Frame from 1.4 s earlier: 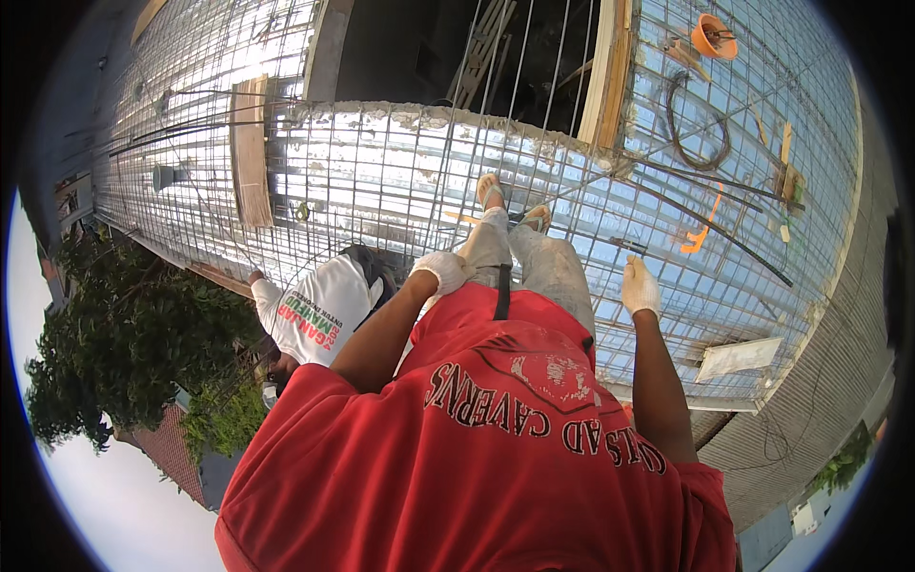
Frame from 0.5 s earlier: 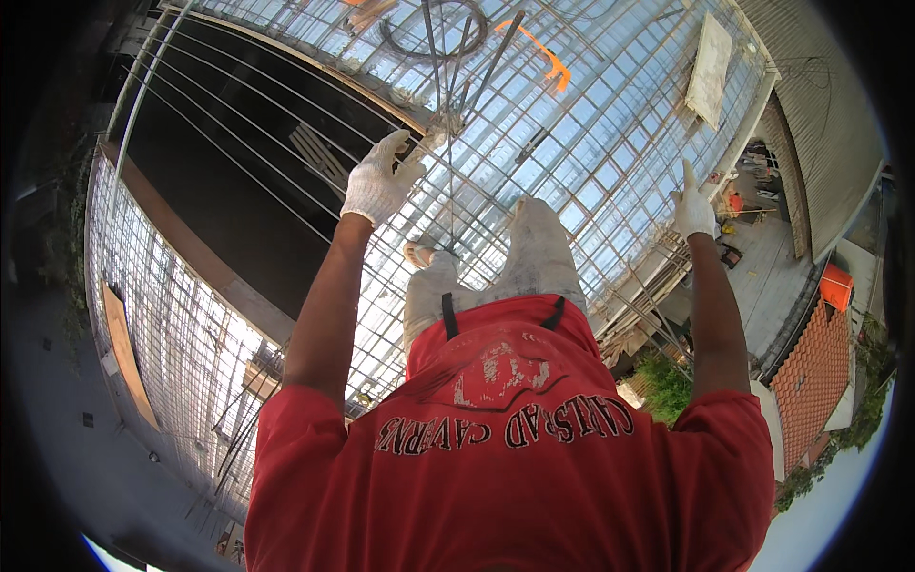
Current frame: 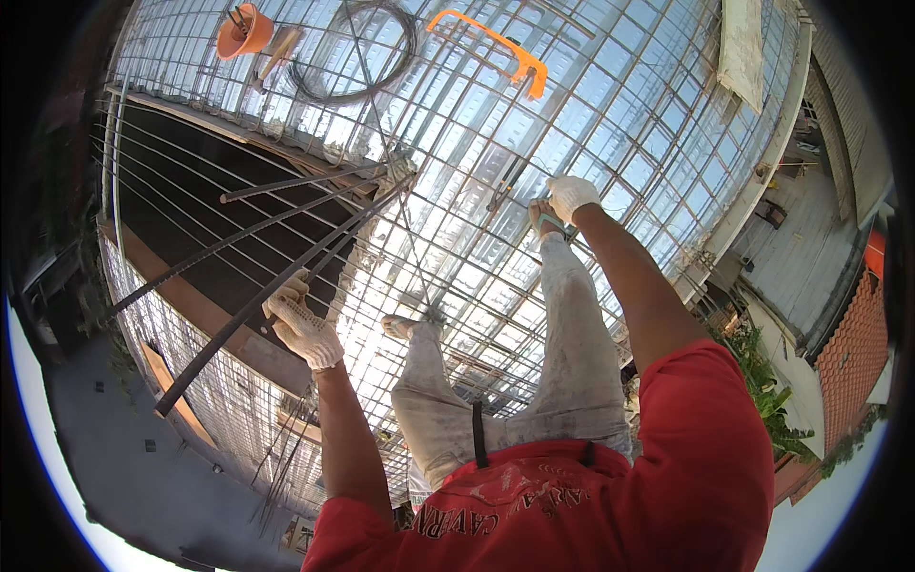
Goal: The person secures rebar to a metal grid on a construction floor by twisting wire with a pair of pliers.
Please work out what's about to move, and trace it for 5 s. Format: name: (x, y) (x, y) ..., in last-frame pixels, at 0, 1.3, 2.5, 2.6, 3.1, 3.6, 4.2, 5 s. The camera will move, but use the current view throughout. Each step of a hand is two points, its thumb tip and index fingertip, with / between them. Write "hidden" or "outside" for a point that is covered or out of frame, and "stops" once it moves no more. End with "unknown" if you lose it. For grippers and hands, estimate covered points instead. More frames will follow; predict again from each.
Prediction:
metal tie-wire pliers: hidden (631, 172) (459, 132) (457, 129) (453, 136) (450, 143) (443, 150) (434, 161)
left hand: (275, 305)/(295, 298) (278, 275)/(297, 267) (424, 258)/(427, 259) (408, 242)/(410, 242) (397, 216)/(395, 212) (401, 213)/(397, 213) (398, 210)/(392, 216) (393, 217)/(387, 214)
right hand: (556, 194)/(554, 190) (662, 196)/(670, 182) (477, 119)/(468, 110) (464, 111)/(456, 107) (451, 116)/(446, 118) (443, 124)/(442, 124) (426, 188)/(423, 190) (415, 207)/(413, 203)

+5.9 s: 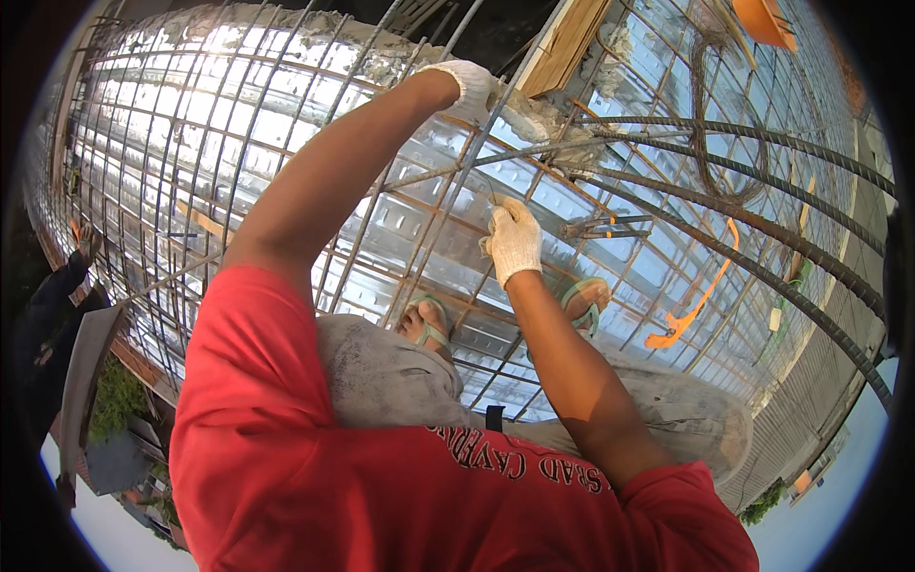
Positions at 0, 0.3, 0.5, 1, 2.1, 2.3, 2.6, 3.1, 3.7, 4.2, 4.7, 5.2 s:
short piece of tie wire: (492, 196) (477, 183) (480, 183) (470, 183) (467, 170) (466, 168) (466, 162) (468, 162) (463, 165) (474, 171) (463, 168) (476, 163)
left hand: (475, 124)/(475, 113) (448, 154)/(456, 149) (454, 157)/(465, 150) (451, 158)/(465, 153) (455, 158)/(464, 152) (452, 158)/(462, 150) (448, 154)/(454, 149) (455, 151)/(456, 147) (452, 161)/(450, 156) (470, 167)/(470, 158) (463, 172)/(470, 163) (471, 161)/(469, 157)
right hand: (496, 207)/(489, 198) (484, 194)/(477, 184) (486, 195)/(479, 186) (475, 197)/(468, 192) (478, 183)/(468, 176) (474, 178)/(462, 170) (477, 175)/(468, 171) (478, 178)/(479, 176) (474, 177)/(470, 180) (482, 181)/(480, 187) (460, 187)/(456, 182) (474, 172)/(483, 171)

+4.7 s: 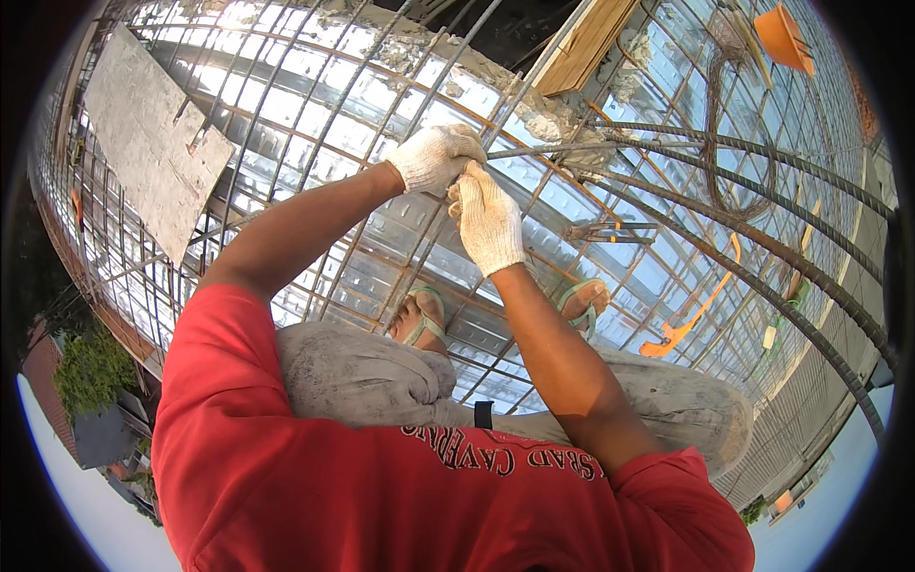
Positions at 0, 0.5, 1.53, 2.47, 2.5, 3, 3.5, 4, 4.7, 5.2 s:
metal tie-wire pliers: (608, 232) (608, 232) (598, 231) (518, 135) (521, 136) (513, 147) (529, 153) (524, 155) (557, 188) (549, 178)
short piece of tie wire: (475, 160) (487, 157) (493, 150) (489, 150) (492, 151) hidden hidden hidden hidden hidden
left hand: (474, 165)/(482, 156) (483, 155)/(481, 150) (477, 158)/(482, 152) (541, 172)/(538, 167) (547, 174)/(544, 170) (581, 187)/(567, 175) (565, 182)/(569, 167) (565, 181)/(575, 170) (526, 136)/(549, 151) (525, 132)/(547, 141)
right hand: (471, 180)/(467, 174) (485, 166)/(494, 165) (631, 235)/(608, 217) (566, 158)/(553, 123) (567, 155)/(554, 121) (546, 176)/(545, 132) (549, 157)/(552, 132) (552, 154)/(554, 132) (566, 213)/(570, 194) (575, 199)/(586, 201)

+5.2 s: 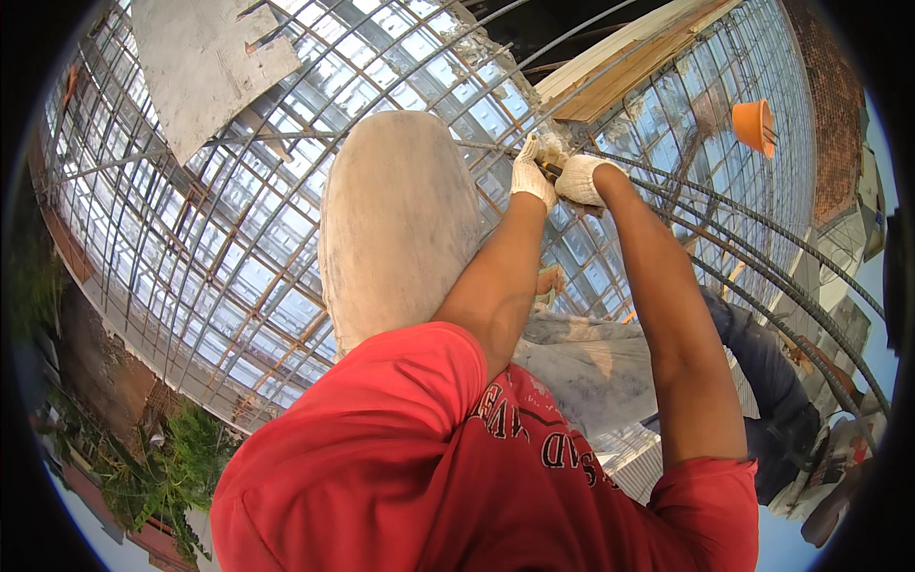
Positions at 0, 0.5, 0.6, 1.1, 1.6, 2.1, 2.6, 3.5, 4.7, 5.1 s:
metal tie-wire pliers: (553, 174) (546, 160) (551, 171) (554, 164) (550, 179) (550, 201) (558, 225) (553, 151) (496, 264) (473, 252)
left hand: (534, 137)/(549, 148) (526, 132)/(535, 142) (532, 138)/(538, 148) (518, 127)/(524, 144) (514, 136)/(514, 152) (518, 139)/(527, 157) (519, 162)/(530, 173) (551, 178)/(526, 155) (476, 271)/(503, 265) (489, 228)/(499, 223)
right hand: (567, 195)/(573, 199) (565, 181)/(567, 174) (563, 198)/(569, 198) (561, 171)/(560, 161) (539, 197)/(557, 192) (546, 201)/(543, 217) (575, 222)/(562, 230) (561, 232)/(547, 214) (538, 193)/(526, 189) (551, 151)/(549, 141)

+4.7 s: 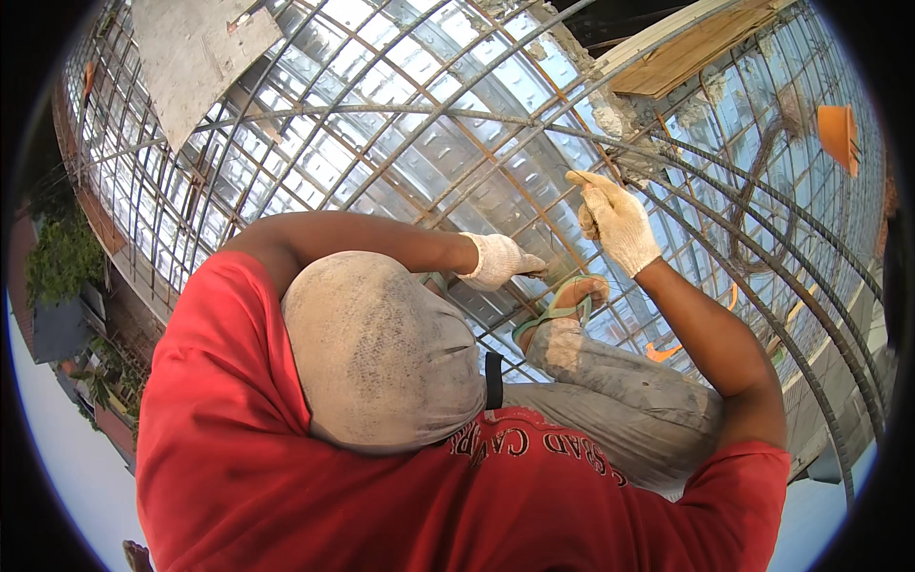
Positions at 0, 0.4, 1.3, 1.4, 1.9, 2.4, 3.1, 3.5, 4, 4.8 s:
metal tie-wire pliers: (526, 272) (497, 256) (497, 256) (497, 256) (497, 256) (497, 256) (497, 256) (497, 256) (497, 256) (482, 254)
short piece of tie wire: hidden (547, 231) (560, 103) (561, 106) (558, 103) (573, 108) (570, 115) (562, 107) (570, 103) (548, 171)
left hand: (503, 276)/(538, 273) (522, 228)/(536, 222) (542, 108)/(541, 95) (546, 107)/(542, 95) (538, 105)/(543, 85) (560, 106)/(557, 100) (566, 106)/(571, 101) (556, 111)/(569, 84) (564, 102)/(568, 94) (570, 128)/(569, 101)
right hand: (586, 190)/(572, 184) (608, 138)/(608, 124) (575, 117)/(570, 108) (574, 118)/(568, 111) (576, 110)/(574, 109) (574, 119)/(577, 123) (568, 126)/(562, 117) (552, 118)/(550, 114) (577, 111)/(579, 106) (497, 244)/(513, 230)

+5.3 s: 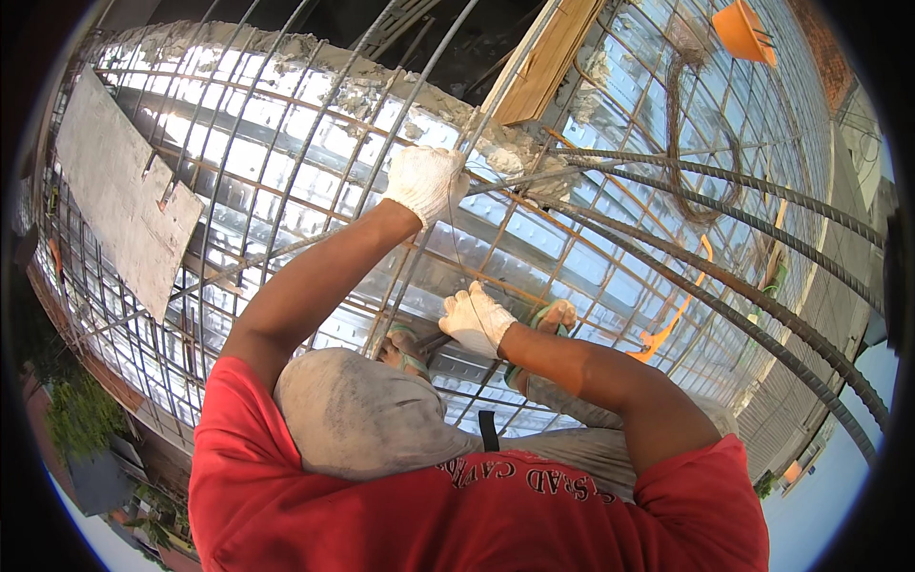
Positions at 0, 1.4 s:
metal tie-wire pliers: (437, 339) (705, 432)
left hand: (461, 175)/(449, 172) (646, 369)/(661, 311)
right hand: (460, 327)/(459, 321) (673, 478)/(662, 482)

